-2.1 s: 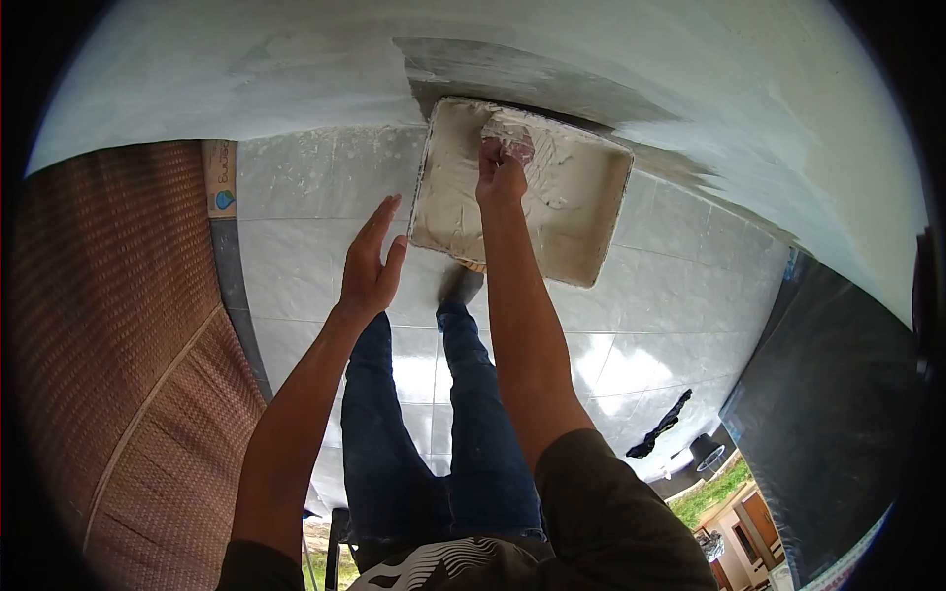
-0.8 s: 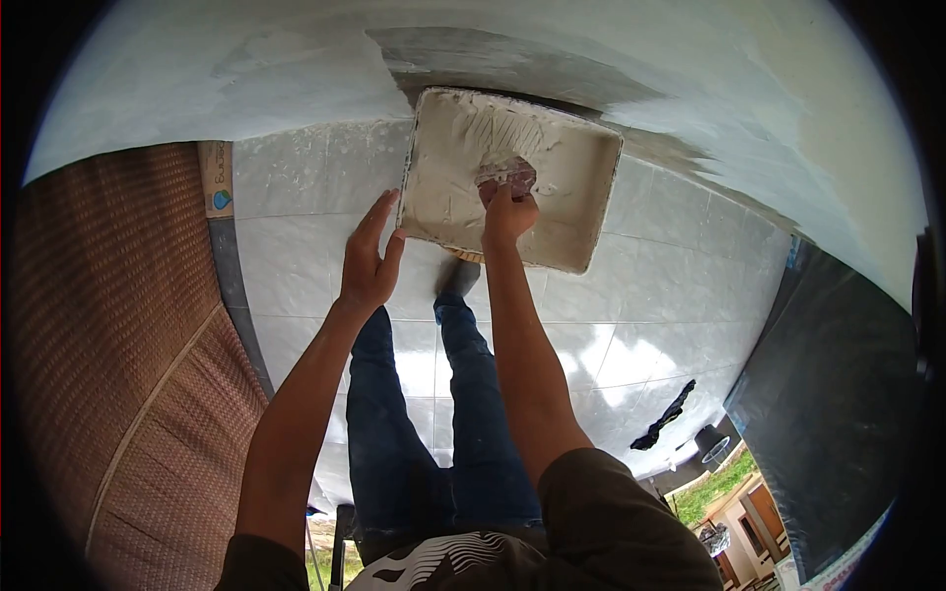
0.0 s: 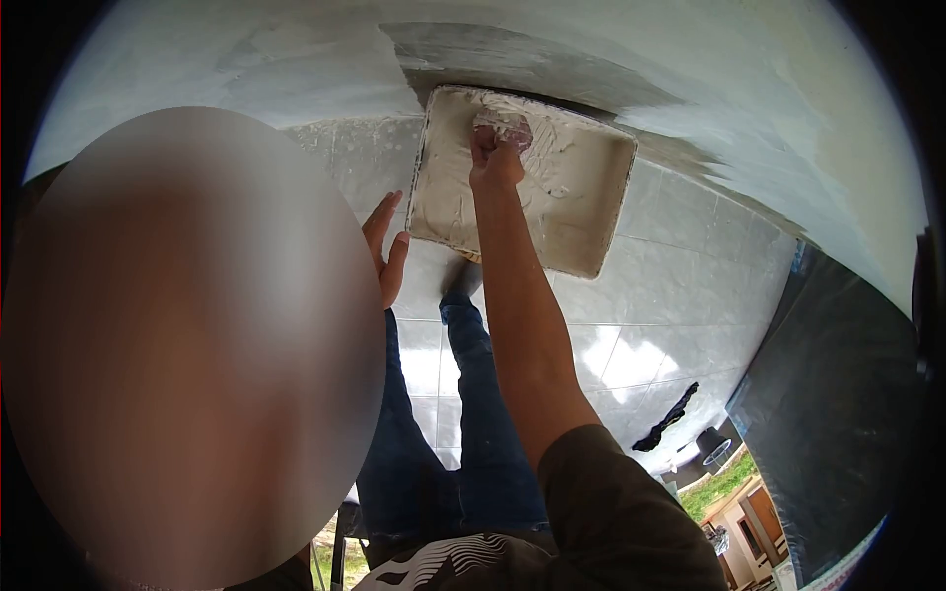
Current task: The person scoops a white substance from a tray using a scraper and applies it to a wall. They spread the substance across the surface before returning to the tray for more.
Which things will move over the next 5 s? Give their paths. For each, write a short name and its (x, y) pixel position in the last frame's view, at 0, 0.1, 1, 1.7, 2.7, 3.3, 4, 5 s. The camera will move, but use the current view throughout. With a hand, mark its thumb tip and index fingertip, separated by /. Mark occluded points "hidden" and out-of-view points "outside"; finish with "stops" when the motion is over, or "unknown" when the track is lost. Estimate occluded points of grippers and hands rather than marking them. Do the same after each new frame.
red plastic scraper: (503, 131) (501, 130) (519, 174) hidden hidden hidden hidden hidden
right hand: (497, 136)/(495, 129) (495, 134)/(492, 127) (523, 191)/(518, 179) unknown

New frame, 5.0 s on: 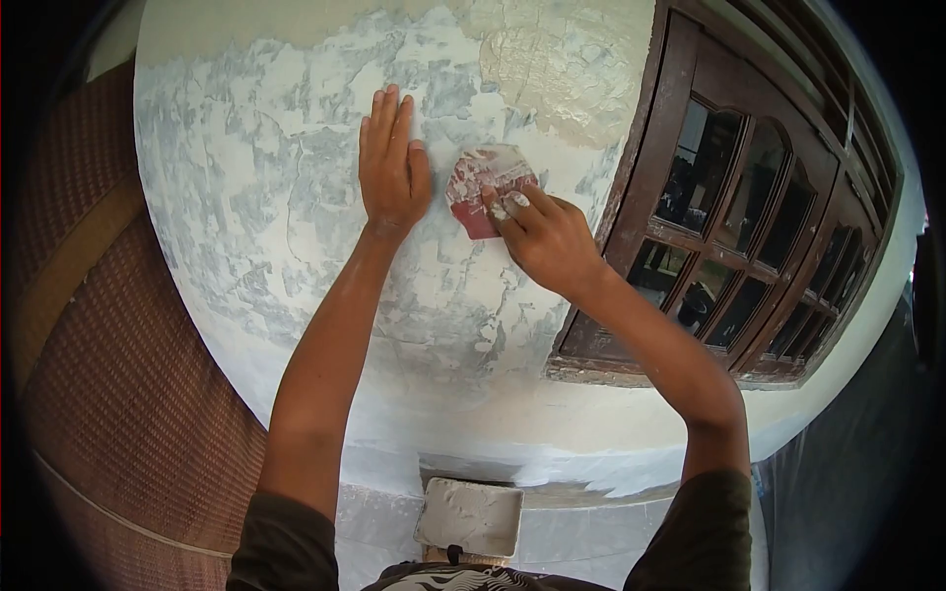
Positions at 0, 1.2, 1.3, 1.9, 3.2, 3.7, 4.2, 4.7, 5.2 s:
red plastic scraper: (489, 189) (495, 194) (523, 111) (531, 90) (526, 93) (530, 95) (541, 96) (540, 81) (547, 79)
right hand: (512, 218)/(500, 196) (521, 229)/(521, 223) (543, 162)/(544, 159) (545, 142)/(546, 138) (536, 139)/(538, 138) (544, 143)/(539, 136) (553, 146)/(553, 143) (555, 133)/(553, 127) (561, 130)/(556, 120)

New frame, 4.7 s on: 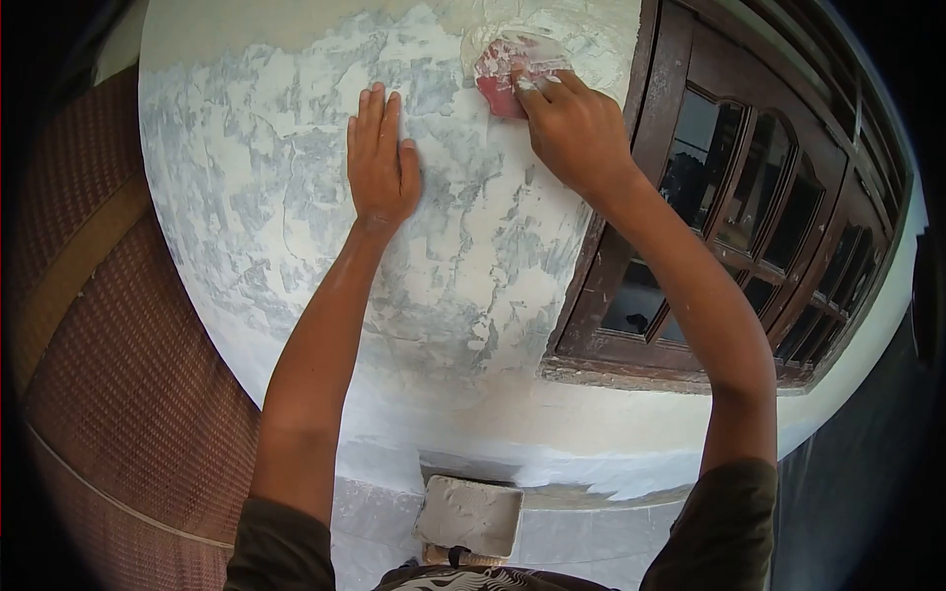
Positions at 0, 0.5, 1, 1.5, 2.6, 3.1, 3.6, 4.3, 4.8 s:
red plastic scraper: (520, 74) (527, 71) (504, 132) (495, 189) (557, 79) (517, 63) (493, 58) (468, 97) (472, 71)
left hand: (400, 139)/(395, 93) (423, 111)/(415, 62) unknown
right hand: (538, 126)/(536, 121) (543, 122)/(537, 112) (527, 170)/(514, 150) (521, 216)/(496, 181) (570, 119)/(563, 106) (530, 106)/(526, 98) (506, 106)/(501, 96) (479, 138)/(475, 127) (481, 113)/(480, 104)

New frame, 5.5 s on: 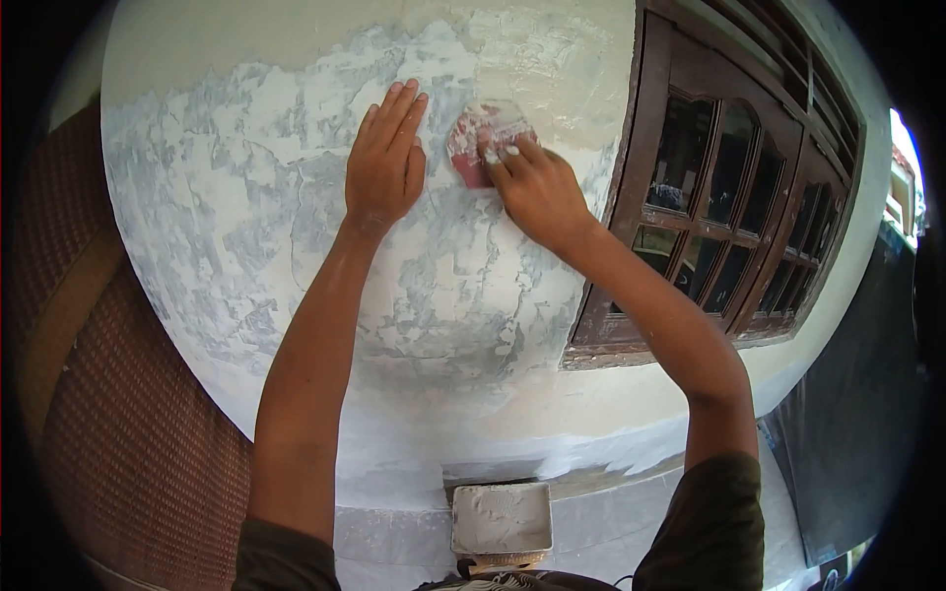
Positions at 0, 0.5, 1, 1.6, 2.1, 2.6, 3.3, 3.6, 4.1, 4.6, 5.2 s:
red plastic scraper: (491, 143) (494, 119) (512, 112) (504, 177) (499, 165) (506, 80) (505, 159) (516, 120) (508, 149) (488, 156) (495, 143)
right hand: (503, 178)/(495, 158) (512, 157)/(491, 130) (527, 158)/(517, 141) (520, 221)/(508, 191) (514, 209)/(502, 185) (525, 122)/(513, 104) (519, 192)/(506, 165) (537, 158)/(517, 124) (528, 181)/(502, 141) (507, 190)/(496, 168) (513, 178)/(508, 167)

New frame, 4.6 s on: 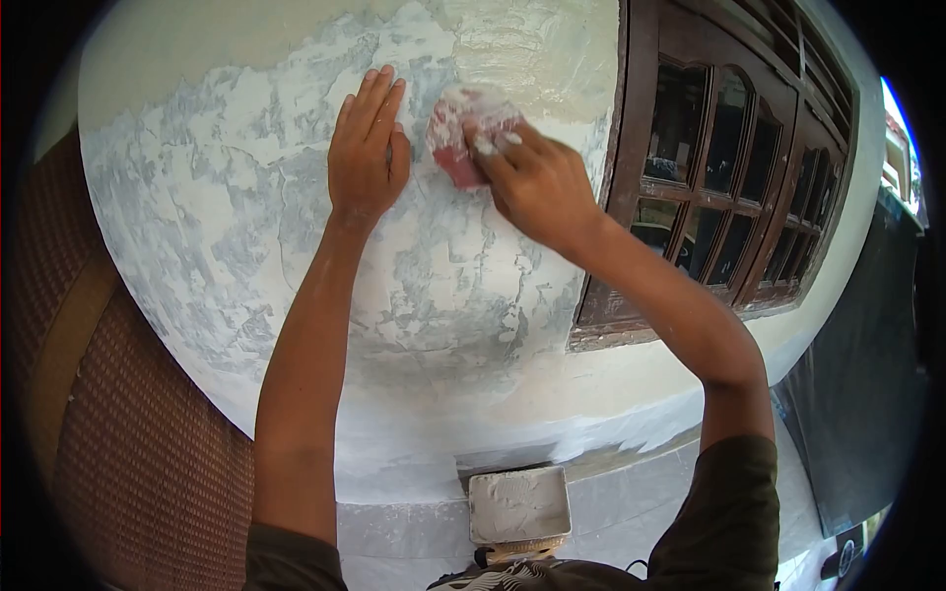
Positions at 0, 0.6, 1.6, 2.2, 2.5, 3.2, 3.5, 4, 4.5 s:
red plastic scraper: (475, 136) (480, 122) (489, 166) (475, 161) (482, 135) (484, 259) (535, 350) (542, 467) (533, 521)
right hand: (497, 170)/(484, 148) (503, 157)/(497, 146) (513, 200)/(497, 176) (498, 197)/(479, 164) (497, 175)/(490, 157) (512, 289)/(489, 258) (539, 362)/(528, 361) (549, 475)/(542, 470) (532, 527)/(529, 525)

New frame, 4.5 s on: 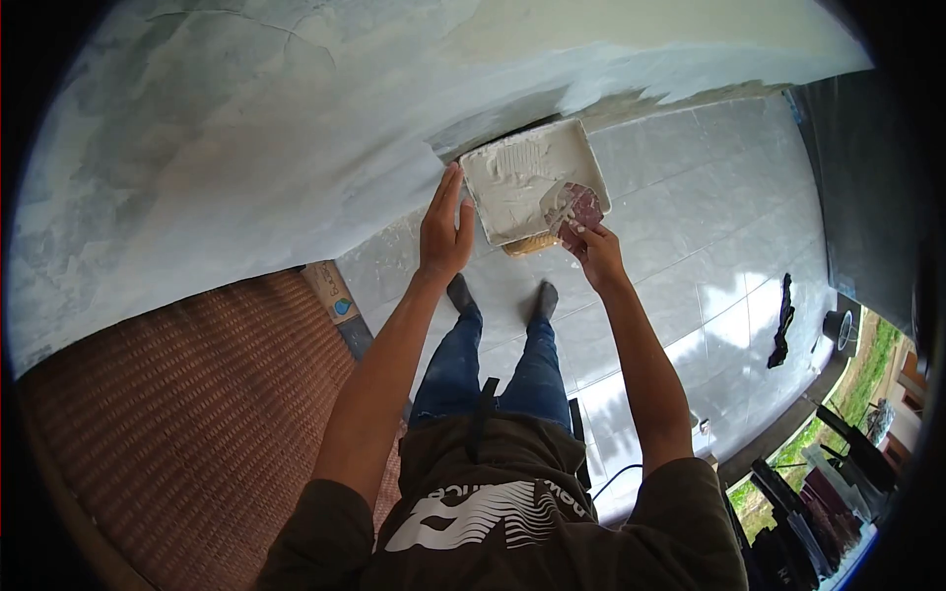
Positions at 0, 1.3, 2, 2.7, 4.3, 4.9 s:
red plastic scraper: (571, 211) (576, 249) (561, 220) (526, 193) (532, 156) (500, 159)
left hand: (466, 200)/(459, 169) (498, 250)/(497, 231) (495, 250)/(493, 232) (483, 246)/(480, 228) (465, 239)/(460, 221) (466, 244)/(461, 227)
right hand: (573, 223)/(566, 218) (576, 255)/(570, 259) (569, 219)/(562, 219) (534, 200)/(534, 199) (531, 160)/(527, 157) (507, 164)/(500, 162)

